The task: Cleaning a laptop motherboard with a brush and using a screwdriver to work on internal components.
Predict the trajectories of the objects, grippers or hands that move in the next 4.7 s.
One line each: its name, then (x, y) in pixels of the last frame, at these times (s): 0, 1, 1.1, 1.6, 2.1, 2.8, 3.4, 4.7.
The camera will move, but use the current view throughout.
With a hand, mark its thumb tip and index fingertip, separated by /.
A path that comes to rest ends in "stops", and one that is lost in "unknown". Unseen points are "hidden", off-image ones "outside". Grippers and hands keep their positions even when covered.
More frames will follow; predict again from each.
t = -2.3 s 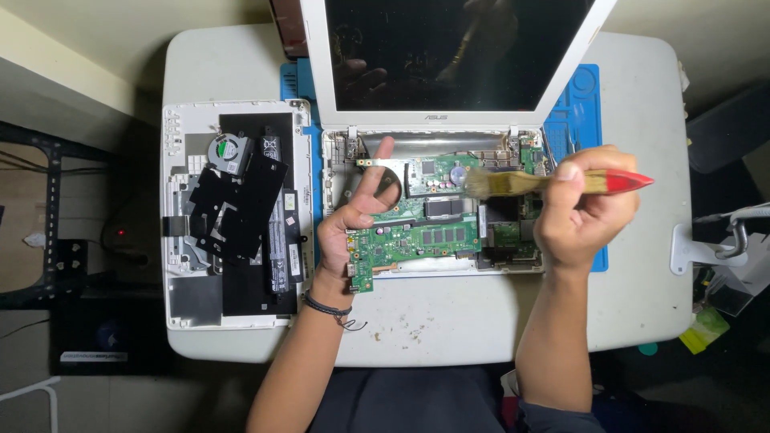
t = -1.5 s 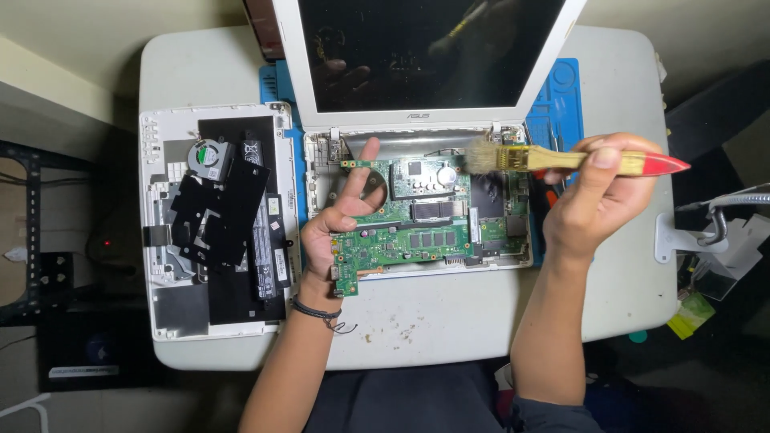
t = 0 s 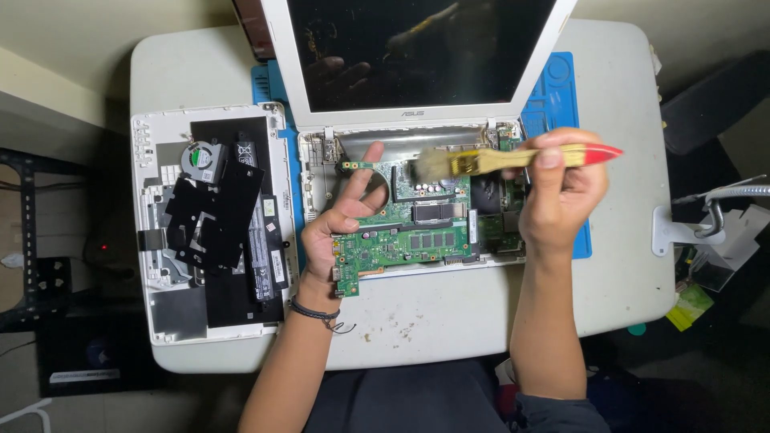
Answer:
wooden paintbrush with red tip: (515, 159) (543, 153) (486, 174) (550, 161) (529, 152) (518, 175) (572, 166) (486, 187)
right hand: (552, 150)/(546, 144) (578, 142)/(572, 143) (512, 168)/(503, 161) (572, 142)/(565, 150) (571, 142)/(555, 137) (539, 158)/(533, 162) (610, 143)/(596, 152) (510, 196)/(499, 187)

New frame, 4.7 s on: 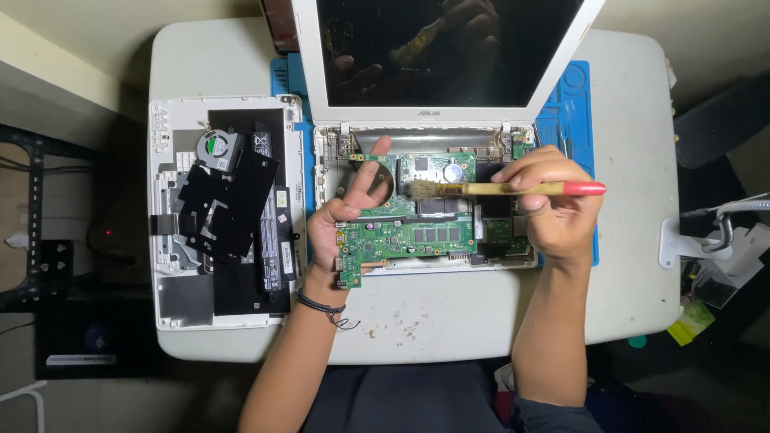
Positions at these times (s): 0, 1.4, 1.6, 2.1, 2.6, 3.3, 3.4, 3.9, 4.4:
wooden paintbrush with red tip: (503, 189) (515, 183) (541, 178) (439, 209) (395, 247) (401, 230) (407, 227) (403, 227) (399, 225)
green laptop motherboard: (409, 214) (405, 212) (409, 214) (417, 222) (405, 212) (405, 208) (404, 207) (398, 203) (401, 201)
left hand: (357, 224)/(386, 147) (354, 215)/(394, 151) (358, 216)/(401, 153) (367, 203)/(395, 164) (335, 167)/(397, 154) (329, 178)/(397, 166) (327, 174)/(395, 160) (320, 165)/(388, 151) (320, 174)/(384, 159)
right hand: (528, 198)/(515, 189) (542, 178)/(527, 177) (583, 172)/(558, 170) (460, 228)/(449, 208) (407, 266)/(401, 250) (411, 246)/(407, 229) (421, 243)/(413, 226) (417, 237)/(414, 227) (407, 240)/(409, 228)

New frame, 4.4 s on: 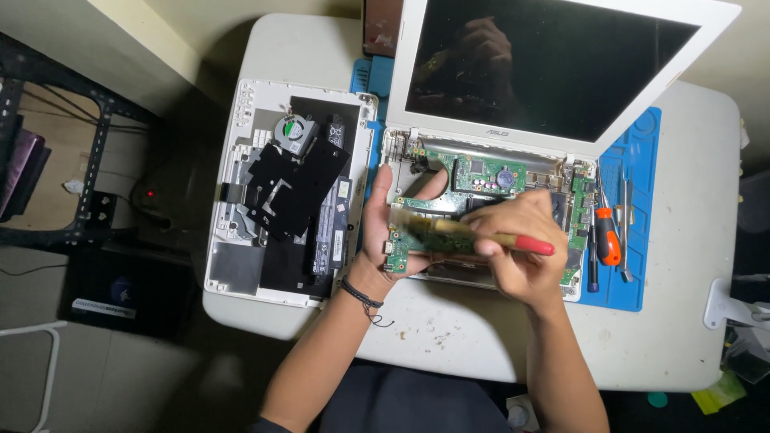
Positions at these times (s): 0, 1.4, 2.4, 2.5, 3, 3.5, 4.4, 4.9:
wooden paintbrush with red tip: (469, 232) (518, 231) (508, 206) (526, 207) (558, 210) (534, 212) (540, 232) (592, 210)
green laptop motherboard: (456, 212) (449, 211) (450, 212) (456, 213) (449, 209) (444, 212) stops
left hand: (382, 173)/(448, 169) (406, 180)/(442, 166) (403, 173)/(460, 170) (406, 170)/(481, 182) (402, 168)/(442, 166) (408, 175)/(463, 178) (398, 167)/(487, 189) (410, 186)/(475, 183)
right hand: (478, 248)/(476, 238) (537, 221)/(530, 226) (524, 205)/(528, 205) (548, 207)/(548, 203) (583, 204)/(582, 207) (556, 209)/(551, 212) (559, 227)/(549, 219) (611, 198)/(606, 201)

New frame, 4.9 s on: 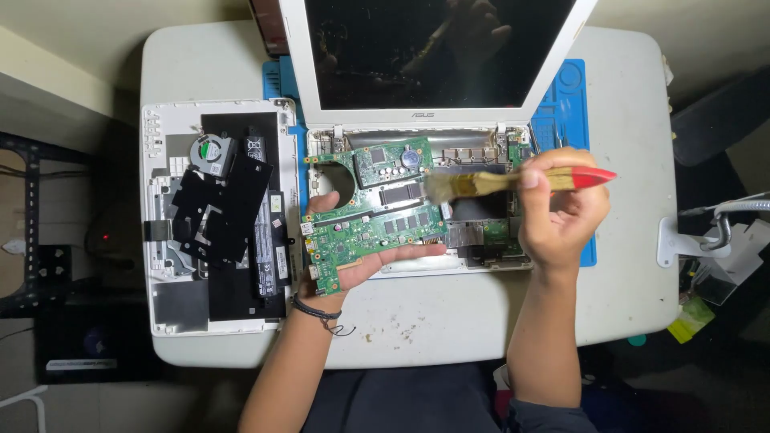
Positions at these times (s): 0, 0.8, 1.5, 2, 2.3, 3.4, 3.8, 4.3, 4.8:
wooden paintbrush with red tip: (517, 182) (523, 162) (534, 183) (533, 165) (542, 144) (495, 181) (509, 173) (518, 168) (527, 164)
green laptop motherboard: (372, 210) (369, 213) (363, 205) (380, 219) (383, 224) (363, 207) (384, 215) (426, 190) (413, 213)
left hand: (333, 192)/(404, 174) (337, 207)/(401, 166) (335, 213)/(394, 183) (350, 218)/(415, 180) (356, 216)/(424, 195) (337, 182)/(397, 166) (364, 191)/(422, 192) (289, 177)/(364, 140) (337, 182)/(368, 142)
right hand: (532, 167)/(530, 170) (546, 145)/(544, 145) (554, 159)/(553, 166) (551, 139)/(548, 144) (584, 137)/(570, 135) (501, 164)/(545, 151) (433, 199)/(438, 154) (490, 183)/(506, 183) (469, 180)/(462, 153)

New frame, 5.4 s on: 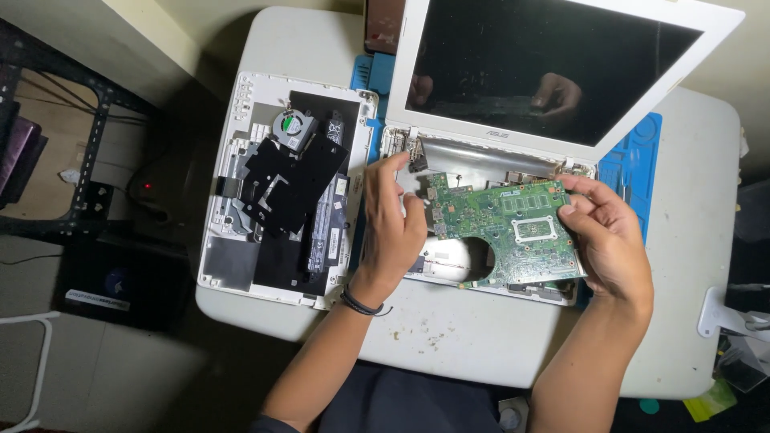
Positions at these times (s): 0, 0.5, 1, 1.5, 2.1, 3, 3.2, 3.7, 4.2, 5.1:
wooden paintbrush with red tip: (600, 200) (602, 200) (571, 206) (561, 208) (562, 215) (615, 210) (616, 209) (578, 211) (541, 200) (507, 209)
green laptop motherboard: (505, 231) (478, 216) (447, 207) (444, 198) (443, 206) stops
left hand: (404, 195)/(409, 160) (405, 197)/(412, 159) (411, 210)/(437, 197) (429, 218)/(450, 210) (428, 211)/(441, 191) (473, 236)/(469, 177) (473, 239)/(466, 178) (471, 239)/(471, 184) (466, 239)/(474, 205) (478, 240)/(528, 225)
right hand: (563, 209)/(557, 180) (538, 202)/(539, 175) (500, 197)/(505, 169) (492, 198)/(501, 172) (487, 201)/(502, 176) (536, 189)/(528, 182) (536, 201)/(536, 181) (578, 224)/(570, 204) (525, 215)/(531, 196) (598, 230)/(605, 222)

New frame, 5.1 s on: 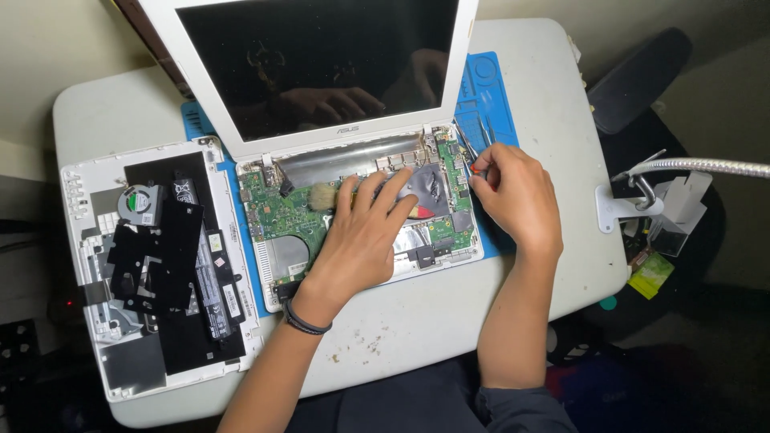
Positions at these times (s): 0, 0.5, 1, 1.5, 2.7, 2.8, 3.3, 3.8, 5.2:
black precision screwdriver with blue cap: hidden hidden hidden hidden (364, 186) (356, 190) (385, 179) (399, 171) (395, 180)
left hand: (374, 236)/(411, 203) (373, 239)/(412, 204) (376, 234)/(412, 202) (401, 239)/(409, 199) (372, 200)/(374, 187) (362, 193)/(369, 191) (351, 193)/(363, 174) (351, 192)/(357, 183) (341, 187)/(353, 185)
right hand: (478, 181)/(479, 172) (479, 193)/(485, 170) (480, 188)/(488, 171) (488, 172)/(490, 171) (383, 197)/(382, 197) (379, 203)/(375, 199) (435, 170)/(444, 160) (446, 156)/(461, 148) (437, 176)/(447, 174)

